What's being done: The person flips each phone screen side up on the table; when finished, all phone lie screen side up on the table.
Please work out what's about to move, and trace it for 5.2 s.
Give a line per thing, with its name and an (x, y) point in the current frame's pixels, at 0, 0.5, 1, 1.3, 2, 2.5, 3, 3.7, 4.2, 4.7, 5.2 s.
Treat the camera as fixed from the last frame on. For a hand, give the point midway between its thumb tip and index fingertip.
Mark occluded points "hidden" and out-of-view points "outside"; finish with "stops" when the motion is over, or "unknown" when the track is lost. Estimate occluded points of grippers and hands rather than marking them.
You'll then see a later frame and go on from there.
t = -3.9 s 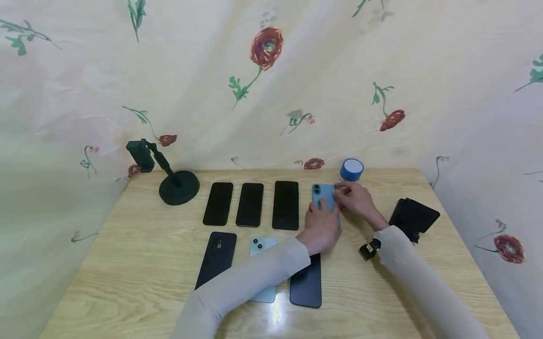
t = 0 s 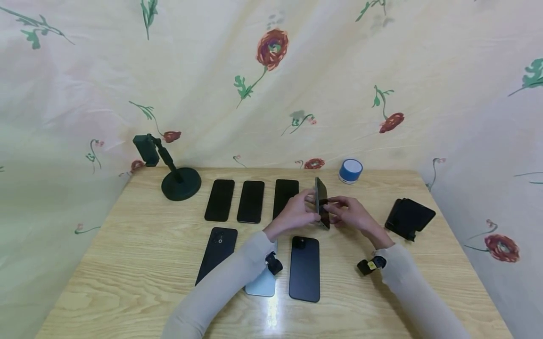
left hand: (328, 204) (323, 210) (322, 211) (323, 213) (322, 212) (321, 215) (308, 218) (275, 229) (246, 240) (235, 252) (233, 263)
right hand: (336, 203) (337, 206) (340, 207) (341, 206) (343, 208) (343, 209) (326, 213) (295, 227) (264, 231) (247, 233) (244, 235)

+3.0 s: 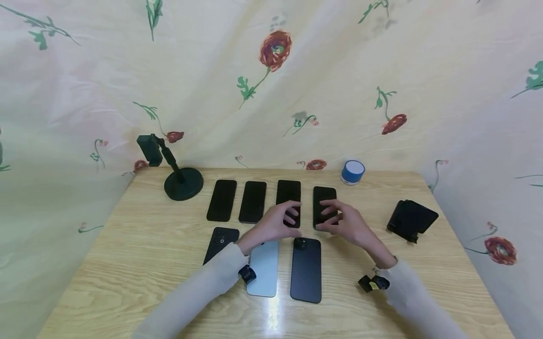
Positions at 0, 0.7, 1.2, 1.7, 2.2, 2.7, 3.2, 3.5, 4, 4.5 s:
left hand: (310, 218) (277, 229) (247, 240) (237, 252) (235, 263) (235, 270) (235, 269) (235, 270) (237, 268) (239, 265)
right hand: (328, 214) (297, 228) (266, 231) (249, 234) (246, 235) stops

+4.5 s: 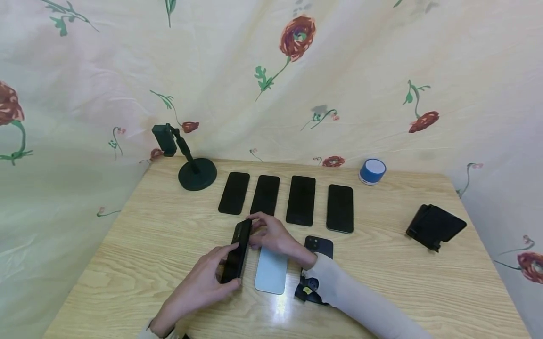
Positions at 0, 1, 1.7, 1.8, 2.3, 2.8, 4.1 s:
left hand: (249, 262) (237, 252) (229, 251) (229, 251) (228, 252) (229, 252) (243, 248)
right hand: (256, 229) (254, 231) (254, 232) (254, 233) (254, 232) (254, 231) (276, 232)

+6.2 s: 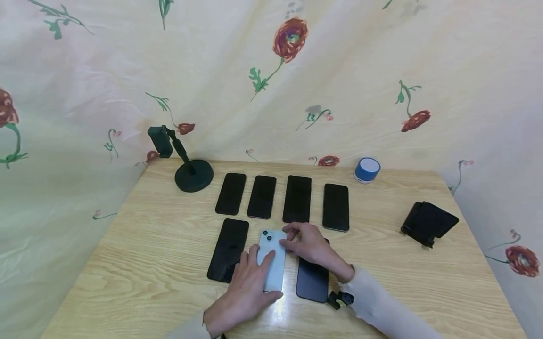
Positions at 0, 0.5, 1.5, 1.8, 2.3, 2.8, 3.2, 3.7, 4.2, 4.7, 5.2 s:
left hand: (288, 273) (289, 274) (288, 274) (289, 273) (289, 271) (289, 268) (287, 266) (285, 265) (279, 259) (271, 254) (267, 254)

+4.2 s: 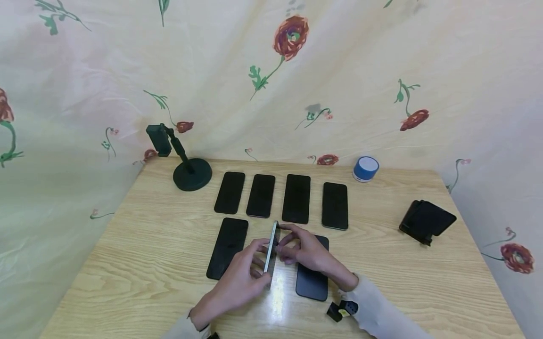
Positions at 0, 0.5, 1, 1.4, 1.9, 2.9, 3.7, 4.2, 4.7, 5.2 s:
left hand: (279, 258) (271, 253) (267, 253) (265, 254) (267, 255) (272, 252) (301, 260) (318, 274) (328, 281) (336, 287)
right hand: (288, 237) (286, 238) (285, 239) (286, 239) (287, 239) (296, 238) (320, 238) (333, 240) stops

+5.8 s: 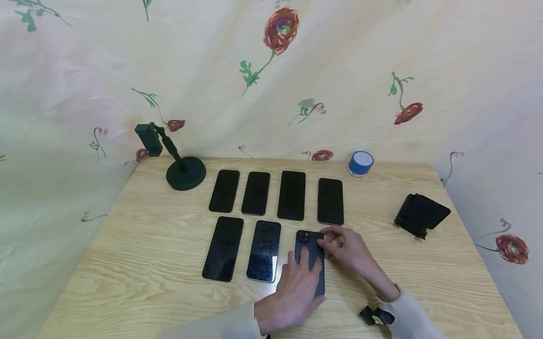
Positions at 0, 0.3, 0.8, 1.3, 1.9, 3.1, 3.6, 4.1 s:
left hand: (333, 282) (333, 281) (332, 281) (332, 280) (335, 278) (335, 270) (332, 267) (327, 261)

